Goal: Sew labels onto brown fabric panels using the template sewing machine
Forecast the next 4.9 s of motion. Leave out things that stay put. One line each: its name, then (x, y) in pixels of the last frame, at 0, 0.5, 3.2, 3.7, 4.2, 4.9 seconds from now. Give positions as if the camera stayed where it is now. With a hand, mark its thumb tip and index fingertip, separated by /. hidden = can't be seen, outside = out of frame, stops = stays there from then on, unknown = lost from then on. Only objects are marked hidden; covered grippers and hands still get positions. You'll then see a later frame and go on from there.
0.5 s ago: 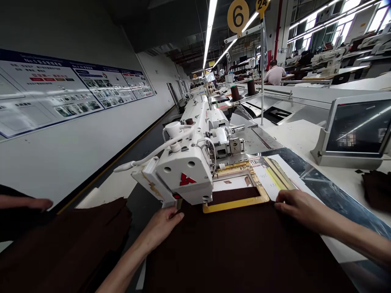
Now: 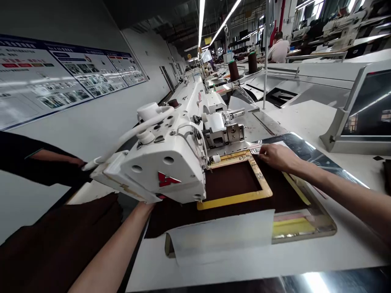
large brown fabric panel: (229, 189) (228, 194) (236, 193) (247, 183) (238, 191) (234, 192)
right hand: (261, 154)/(263, 156) (260, 229)/(256, 217) (285, 229)/(271, 205) (285, 234)/(275, 198) (286, 233)/(278, 201) (295, 239)/(281, 209)

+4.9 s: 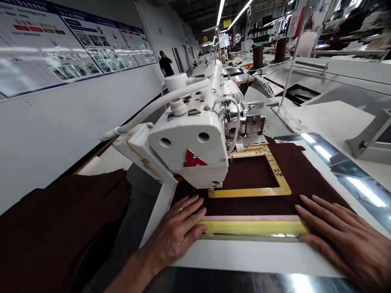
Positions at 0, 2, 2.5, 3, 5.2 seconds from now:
large brown fabric panel: (254, 183) (266, 191) stops
small brown fabric piece with white label: hidden hidden (275, 191) (245, 178) (249, 173)

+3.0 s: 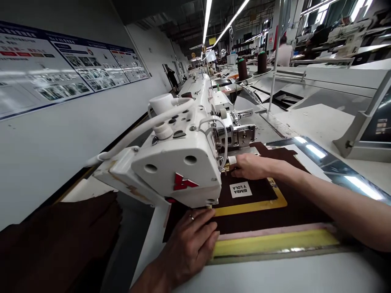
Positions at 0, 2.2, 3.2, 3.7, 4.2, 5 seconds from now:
small brown fabric piece with white label: (241, 191) (243, 184) (244, 184) (243, 184) (239, 183) (238, 190)
left hand: (213, 233)/(220, 225) (206, 198)/(210, 184) unknown
right hand: (234, 174)/(232, 174) (220, 203)/(219, 197) (219, 199)/(221, 192) (219, 198)/(219, 191) (220, 205)/(222, 191) (219, 204)/(219, 192)

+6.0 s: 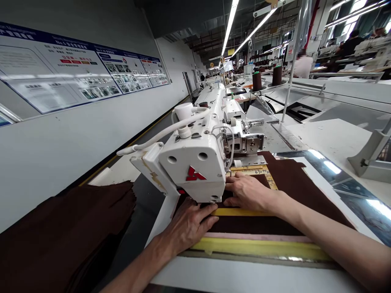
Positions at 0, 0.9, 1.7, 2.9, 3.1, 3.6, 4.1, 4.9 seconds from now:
large brown fabric panel: (269, 208) (267, 205) (269, 203) (266, 199) (266, 199) (270, 206) (270, 221) (277, 243)
small brown fabric piece with white label: (243, 193) (241, 193) (243, 192) (240, 192) (240, 191) (242, 198) (244, 210) (251, 231)
left hand: (215, 219)/(218, 206) (191, 200)/(192, 206) (185, 196)/(182, 208) (185, 197)/(183, 209) (185, 197)/(183, 209) (185, 197)/(185, 207) (189, 212)/(193, 215) (214, 251)/(220, 253)
right hand: (225, 202)/(226, 195) (225, 204)/(224, 193) (225, 205)/(223, 191) (222, 201)/(222, 193) (222, 200)/(222, 193) (222, 209)/(223, 198) (224, 223)/(222, 206) (228, 248)/(222, 222)

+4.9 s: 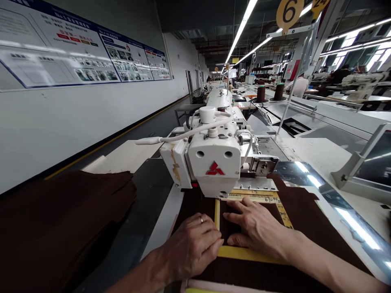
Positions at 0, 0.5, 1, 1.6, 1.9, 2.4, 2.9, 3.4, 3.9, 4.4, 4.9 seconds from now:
large brown fabric panel: (269, 240) (266, 240) (263, 239) (262, 239) (260, 240) (262, 241) (259, 241) (259, 236) (256, 238) (250, 237) (251, 235)
left hand: (219, 240)/(224, 242) (223, 227)/(228, 222) (226, 223)/(227, 209) (223, 221)/(227, 217) (226, 221)/(229, 213) (228, 220)/(230, 209) (225, 216)/(228, 206) (238, 223)/(239, 207) (241, 230)/(238, 209) (259, 239)/(254, 213) (249, 232)/(254, 213)
right hand: (230, 240)/(224, 217) (229, 239)/(224, 219) (231, 227)/(224, 215) (229, 225)/(223, 214) (232, 224)/(227, 216) (235, 224)/(230, 212) (266, 224)/(260, 208) (275, 221)/(268, 210) (272, 220)/(268, 210) (269, 226)/(262, 212) (269, 229)/(261, 213)

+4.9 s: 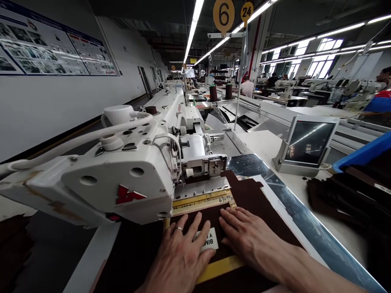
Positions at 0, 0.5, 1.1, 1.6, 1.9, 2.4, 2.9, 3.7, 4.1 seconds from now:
large brown fabric panel: (208, 254) (203, 259) (209, 263) (203, 266) (198, 267) (186, 273) (168, 277) (145, 284) (133, 289)
small brown fabric piece with white label: (206, 239) (208, 242) (208, 245) (203, 246) (199, 247) (187, 251) (174, 254) (147, 262) (136, 265)
left hand: (207, 248)/(210, 224) (212, 253)/(211, 226) (215, 254)/(211, 227) (209, 257)/(207, 230) (204, 256)/(203, 231) (193, 263)/(196, 233) (183, 266)/(188, 233) (174, 271)/(178, 234) (172, 272)/(176, 234)
right hand: (224, 239)/(218, 221) (221, 245)/(216, 224) (223, 245)/(216, 226) (217, 247)/(211, 228) (213, 248)/(207, 229) (202, 253)/(196, 232) (191, 252)/(186, 237) (180, 258)/(174, 252) (176, 267)/(172, 263)

